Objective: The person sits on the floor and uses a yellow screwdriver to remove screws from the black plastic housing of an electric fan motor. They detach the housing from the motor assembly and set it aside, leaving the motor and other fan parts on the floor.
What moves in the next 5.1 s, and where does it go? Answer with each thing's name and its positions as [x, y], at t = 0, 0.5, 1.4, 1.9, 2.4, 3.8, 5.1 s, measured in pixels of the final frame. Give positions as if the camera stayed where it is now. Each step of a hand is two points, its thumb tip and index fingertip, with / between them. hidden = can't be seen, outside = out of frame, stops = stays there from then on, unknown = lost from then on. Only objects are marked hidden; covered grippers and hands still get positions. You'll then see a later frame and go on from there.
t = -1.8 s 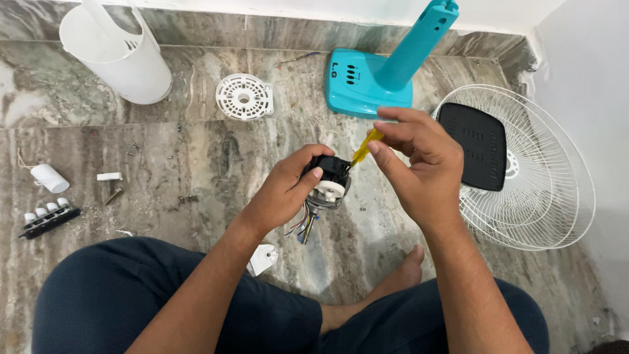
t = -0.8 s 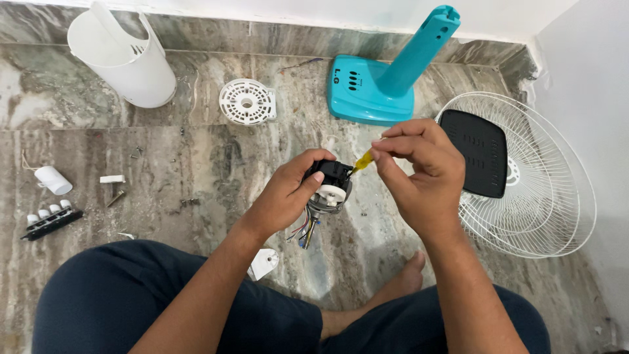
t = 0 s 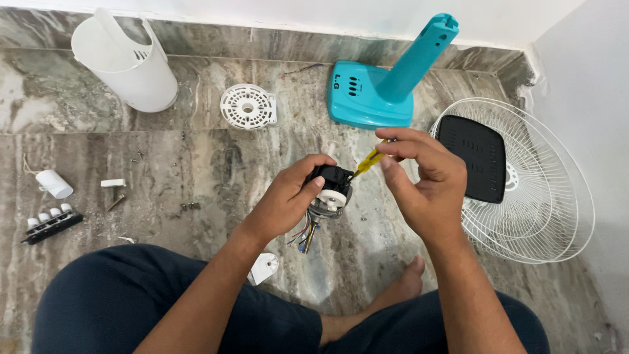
right hand: [385, 161]/[381, 149] [379, 162]/[374, 149] [365, 166]/[365, 132] [374, 160]/[377, 136] [385, 157]/[392, 138] [370, 166]/[383, 146] [386, 161]/[381, 145]

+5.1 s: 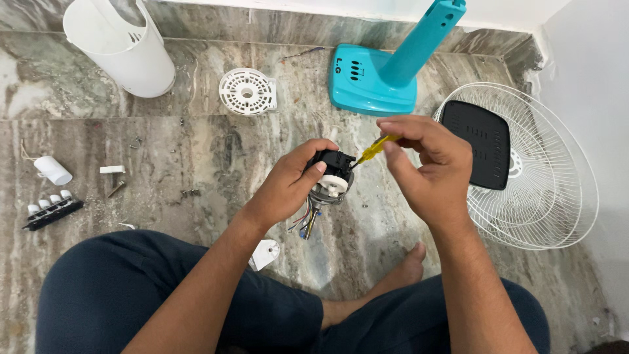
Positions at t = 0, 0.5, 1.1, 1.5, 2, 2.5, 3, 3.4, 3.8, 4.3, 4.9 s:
yellow screwdriver: [372, 150] [400, 199] [374, 200] [371, 200] [367, 201] [365, 199] [381, 183] [376, 153] [379, 147] [375, 149] [368, 147]
right hand: [389, 144]/[385, 128] [382, 152]/[379, 145] [351, 176]/[356, 172] [352, 173]/[354, 171] [349, 173]/[350, 172] [349, 173]/[351, 170] [376, 135]/[382, 138] [377, 136]/[396, 126] [388, 133]/[400, 115] [377, 138]/[391, 119] [373, 142]/[377, 117]

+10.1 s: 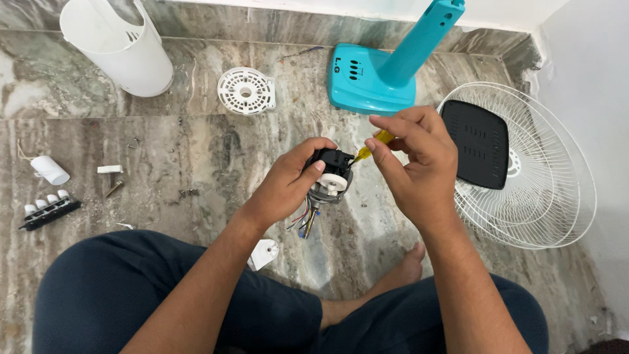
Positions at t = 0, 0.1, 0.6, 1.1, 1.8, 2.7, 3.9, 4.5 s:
yellow screwdriver: [369, 148] [368, 147] [367, 143] [369, 145] [393, 156] hidden hidden [406, 186]
small metal screw: hidden hidden hidden hidden [351, 163] [353, 164] [369, 202] [363, 196]
right hand: [367, 144]/[372, 119] [368, 144]/[385, 104] [367, 148]/[373, 115] [375, 141]/[377, 113] [367, 165]/[376, 159] [348, 172]/[352, 170] [373, 199]/[378, 207] [379, 189]/[379, 167]

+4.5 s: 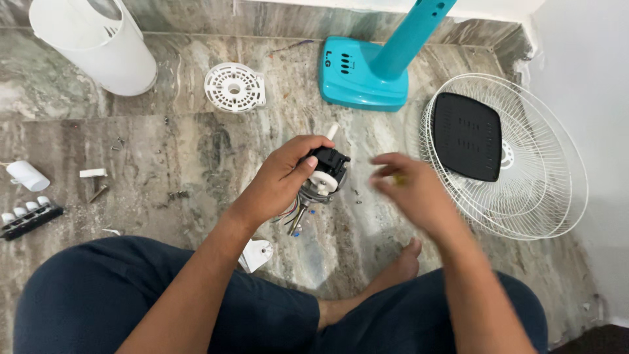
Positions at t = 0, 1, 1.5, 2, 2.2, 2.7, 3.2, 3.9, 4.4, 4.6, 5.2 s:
yellow screwdriver: [399, 180] [352, 178] [347, 175] [347, 175] [348, 174] [349, 176] [344, 180] hidden hidden hidden hidden
black plastic gear housing with white knob: [327, 164] [321, 158] [311, 147] [307, 140] [302, 138] [295, 141] [294, 143] [289, 140] [272, 129] [274, 129] [276, 141]
metal fan motor with wires: [314, 190] [323, 183] [320, 179] [317, 177] [317, 175] [320, 174] [316, 178] [317, 189] [325, 199] [326, 197] [329, 186]
left hand: [316, 160]/[329, 147] [327, 181]/[327, 137] [315, 158]/[313, 124] [295, 140]/[304, 129] [285, 133]/[303, 136] [272, 129]/[296, 135] [273, 129]/[299, 138] [268, 131]/[284, 134] [250, 120]/[273, 124] [253, 120]/[272, 124] [258, 127]/[290, 141]
right hand: [372, 184]/[371, 162] [325, 198]/[330, 159] [318, 194]/[326, 153] [320, 195]/[324, 153] [321, 195]/[324, 153] [321, 198]/[326, 144] [314, 207]/[321, 156] [314, 191]/[331, 164] [325, 191]/[333, 176] [328, 186]/[338, 175] [326, 187]/[339, 166]

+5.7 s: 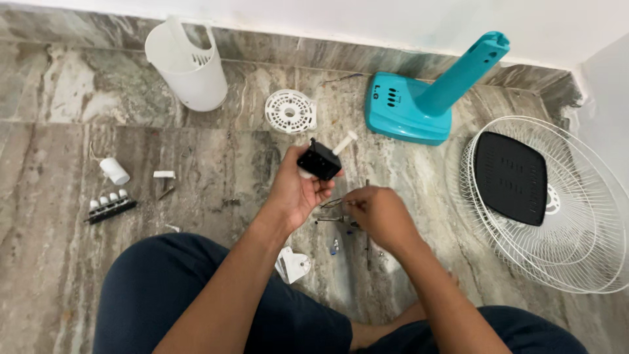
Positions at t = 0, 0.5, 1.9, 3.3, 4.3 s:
yellow screwdriver: hidden hidden [404, 221] [397, 212] [401, 204]
black plastic gear housing with white knob: [319, 161] [318, 143] [354, 160] [365, 158] [359, 156]
left hand: [303, 147]/[331, 159] [300, 129]/[335, 142] [331, 153]/[362, 157] [342, 155]/[363, 152] [345, 158]/[361, 144]
right hand: [347, 212]/[346, 203] [331, 235]/[319, 216] [402, 166]/[397, 171] [389, 168]/[390, 158] [385, 172]/[391, 153]

